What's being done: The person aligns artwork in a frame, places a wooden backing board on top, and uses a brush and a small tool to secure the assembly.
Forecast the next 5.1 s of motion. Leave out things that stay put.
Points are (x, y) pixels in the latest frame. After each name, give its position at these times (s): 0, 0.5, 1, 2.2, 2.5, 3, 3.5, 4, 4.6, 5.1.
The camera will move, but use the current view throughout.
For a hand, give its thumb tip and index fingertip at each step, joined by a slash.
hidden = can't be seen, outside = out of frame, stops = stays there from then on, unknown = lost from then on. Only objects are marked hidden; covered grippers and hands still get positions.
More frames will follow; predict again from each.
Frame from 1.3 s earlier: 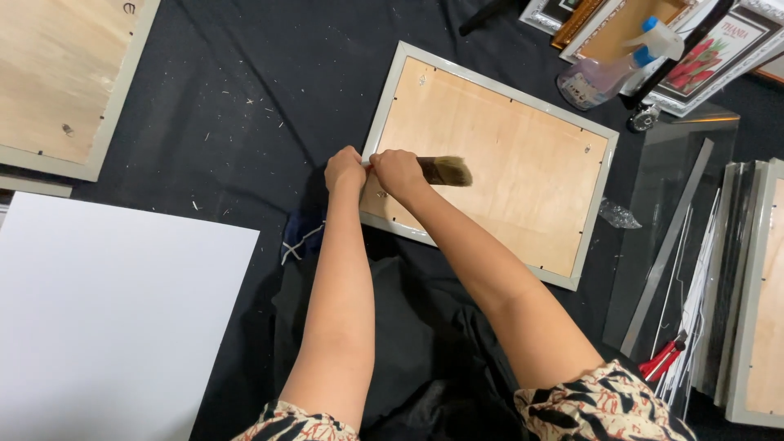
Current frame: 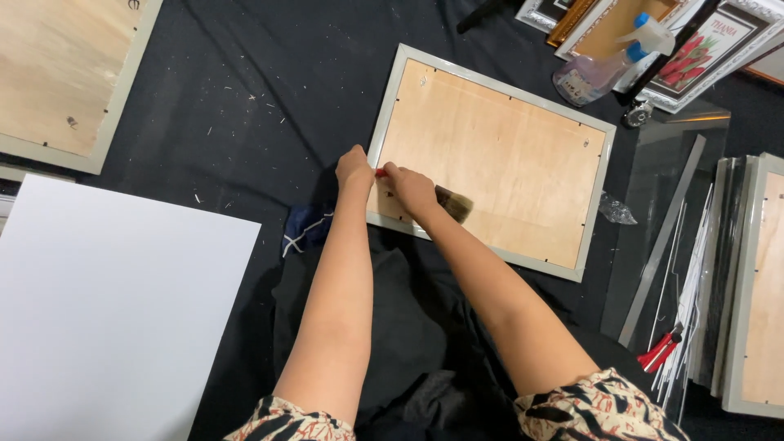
red-handled paintbrush: (429, 194) (431, 199) (490, 194) (599, 252) (382, 157) (618, 170) (502, 97) (473, 69) (406, 136) (455, 199)
left hand: (369, 173)/(363, 162) (366, 179)/(367, 163) (364, 181)/(355, 163) (394, 164)/(365, 166) (384, 144)/(368, 167) (404, 130)/(382, 132) (401, 122)/(377, 125) (396, 109)/(378, 116) (361, 99)/(352, 106) (365, 110)/(353, 114)
right hand: (388, 183)/(387, 176) (394, 187)/(392, 180) (487, 172)/(497, 170) (610, 237)/(612, 235) (379, 162)/(381, 154) (615, 169)/(619, 167) (518, 97)/(519, 95) (461, 95)/(462, 72) (407, 134)/(404, 127) (467, 200)/(467, 196)

